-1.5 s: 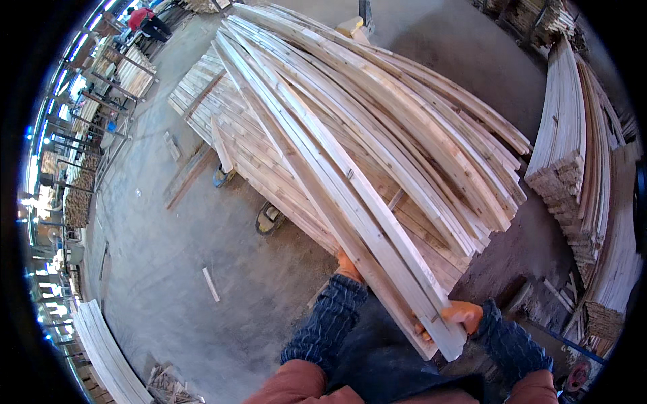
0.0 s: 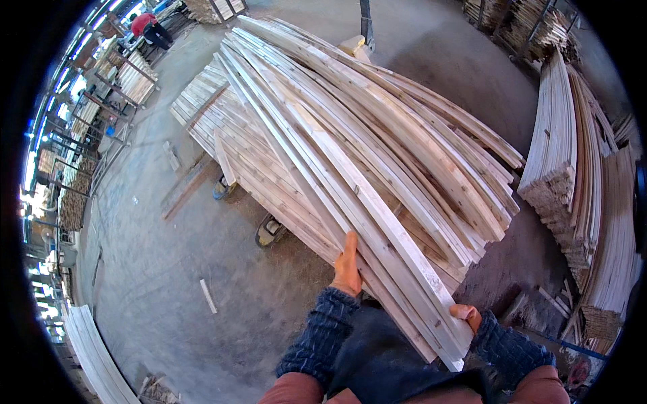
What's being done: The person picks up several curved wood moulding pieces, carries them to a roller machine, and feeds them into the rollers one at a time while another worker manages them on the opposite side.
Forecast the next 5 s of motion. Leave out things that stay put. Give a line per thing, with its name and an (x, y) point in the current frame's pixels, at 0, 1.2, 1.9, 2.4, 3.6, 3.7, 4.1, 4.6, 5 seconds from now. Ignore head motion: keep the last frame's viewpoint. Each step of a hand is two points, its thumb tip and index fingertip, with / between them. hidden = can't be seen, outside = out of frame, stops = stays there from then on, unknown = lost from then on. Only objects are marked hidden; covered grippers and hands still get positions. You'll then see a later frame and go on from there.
bundle of pale wood strips: (326, 192) (307, 181) (324, 181) (393, 251) (456, 386) (445, 379) (415, 363) (433, 365) (454, 391)
left hand: (350, 233)/(361, 235) (320, 235)/(364, 223) (406, 283)/(413, 280) (343, 212)/(374, 208) (421, 357)/(436, 351) (431, 369)/(437, 359) (375, 335)/(395, 327) (438, 386)/(434, 378) (395, 377)/(426, 359)
right hand: (452, 310)/(429, 318) (423, 266)/(429, 240) (396, 287)/(399, 240) (484, 397)/(499, 370) outside/(489, 391) (466, 400)/(478, 383) outside/(496, 393) (456, 393)/(470, 374) outside/(486, 386)

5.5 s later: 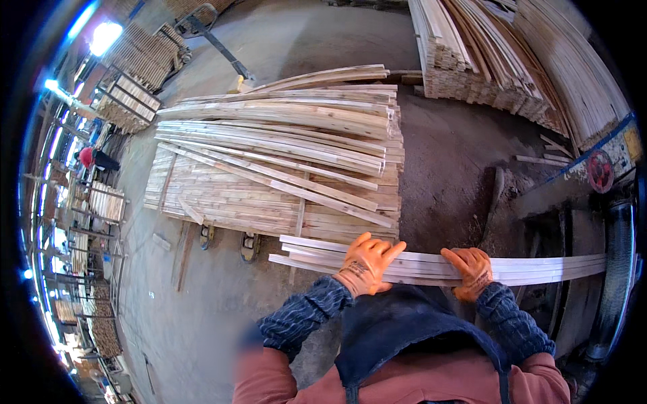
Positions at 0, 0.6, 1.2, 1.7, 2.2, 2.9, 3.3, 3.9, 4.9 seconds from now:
bundle of pale wood strips: (495, 271) (527, 258) hidden hidden hidden hidden hidden hidden hidden
bundle of pale wood strips: (268, 144) (268, 144) (268, 144) (282, 140) (257, 138) (207, 138) (210, 150) (218, 138) (351, 167)
left hand: (386, 285)/(398, 242) (405, 279)/(414, 245) (330, 226)/(330, 221) (331, 179)/(324, 187) (298, 175)/(298, 182) (250, 171)/(271, 165) (261, 169)/(283, 167) (294, 188)/(305, 186) (256, 150)/(286, 141)
right hand: (463, 285)/(449, 251) (438, 245)/(433, 221) (374, 179)/(378, 156) (376, 178)/(377, 160) (362, 203)/(367, 185) (333, 199)/(331, 183) (301, 134)/(313, 121) (327, 208)/(331, 175) (459, 248)/(446, 194)

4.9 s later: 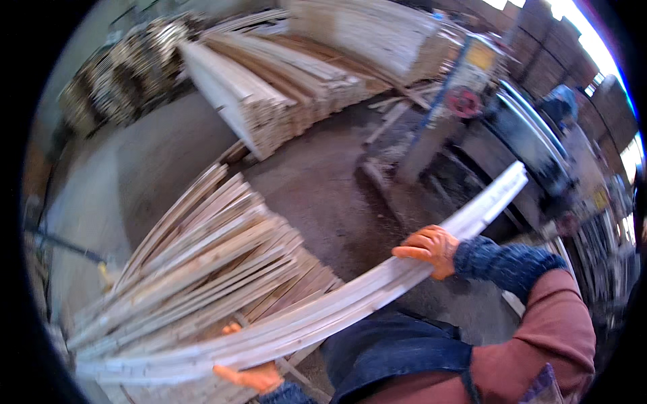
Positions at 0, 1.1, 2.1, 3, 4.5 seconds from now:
bundle of pale wood strips: (323, 315) (407, 310) (431, 324) (468, 278) hidden
bundle of pale wood strips: (175, 314) (175, 314) (175, 314) (175, 314) (211, 303)
left hand: (214, 366)/(224, 332) (345, 347)/(349, 332) (383, 370)/(365, 355) (388, 355)/(364, 332) (287, 321)/(279, 319)
right hand: (435, 270)/(396, 250) (460, 255)/(437, 244) (455, 269)/(427, 260) (463, 248)/(443, 234) (275, 275)/(266, 258)

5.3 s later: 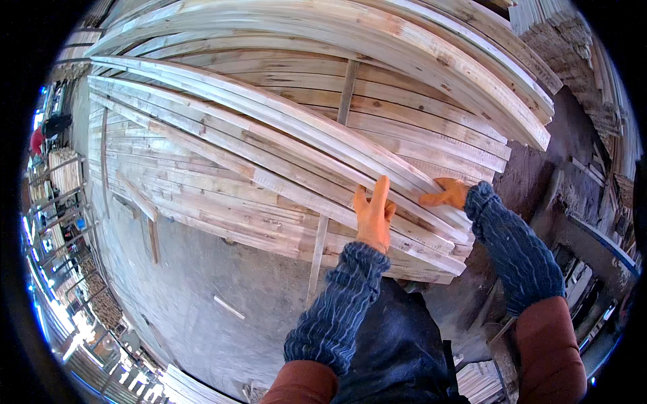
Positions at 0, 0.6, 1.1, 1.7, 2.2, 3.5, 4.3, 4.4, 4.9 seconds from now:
bundle of pale wood strips: (278, 113) (147, 221) (48, 289) hidden (482, 401) outside outside outside outside
left hand: (382, 182)/(377, 192) (265, 270)/(308, 231) (464, 343)/(469, 317) (278, 251)/(304, 207) (320, 314)/(339, 296) outside/(454, 403) (407, 395)/(439, 394) (394, 396)/(420, 391) (423, 403)/(459, 394)
right hand: (421, 204)/(428, 189) (412, 291)/(400, 291) (309, 319)/(290, 206) (510, 390)/(530, 371) (507, 394)/(519, 382) (542, 364)/(559, 355) (527, 366)/(546, 355) (532, 364)/(552, 355) (511, 386)/(527, 375)

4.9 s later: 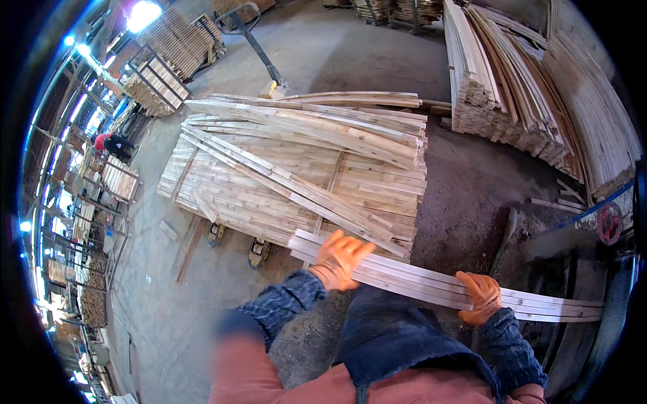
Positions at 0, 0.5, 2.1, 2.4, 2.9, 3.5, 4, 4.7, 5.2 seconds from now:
bundle of pale wood strips: (475, 295) (511, 292) hidden hidden hidden hidden hidden hidden hidden
bundle of pale wood strips: (278, 182) (278, 182) (281, 184) (297, 201) (305, 208) (300, 208) (298, 202) (288, 200) (290, 194)
left hand: (358, 284)/(372, 245) (405, 298)/(421, 265) (313, 191)/(313, 193) (312, 207)/(301, 214) (334, 225)/(336, 234) (335, 225)/(332, 227) (322, 220)/(323, 220) (318, 228)/(317, 227) (348, 234)/(341, 236)
right hand: (464, 312)/(461, 276) (427, 246)/(425, 217) (395, 246)/(398, 232) (370, 234)/(372, 218) (382, 240)/(386, 232) (380, 241)/(382, 237) (397, 239)/(394, 230) (362, 232)/(365, 222) (388, 238)/(390, 221)

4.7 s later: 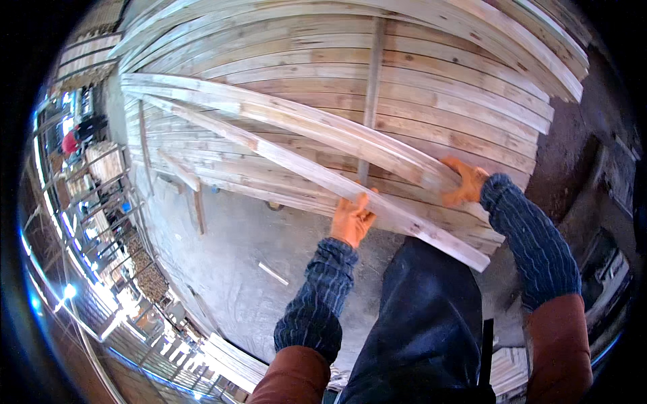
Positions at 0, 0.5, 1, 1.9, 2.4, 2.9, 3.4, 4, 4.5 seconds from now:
bundle of pale wood strips: (288, 126) (288, 116) (291, 117) (477, 314) (559, 363) (522, 372) (509, 369) (522, 372) (545, 379)
left hand: (364, 196)/(360, 184) (417, 187)/(402, 185) (408, 200)/(390, 178) (362, 250)/(382, 219) (513, 371)/(551, 355) (497, 382)/(536, 378) (477, 379)/(518, 359) (388, 368)/(415, 360) (445, 389)/(483, 385)
right hand: (446, 201)/(445, 162) (485, 203)/(489, 168) (429, 183)/(422, 144) (557, 359)/(581, 341) (562, 364)/(588, 358) (559, 365)/(578, 356) (561, 364)/(575, 363) (568, 362)/(587, 353) (551, 368)/(566, 358)

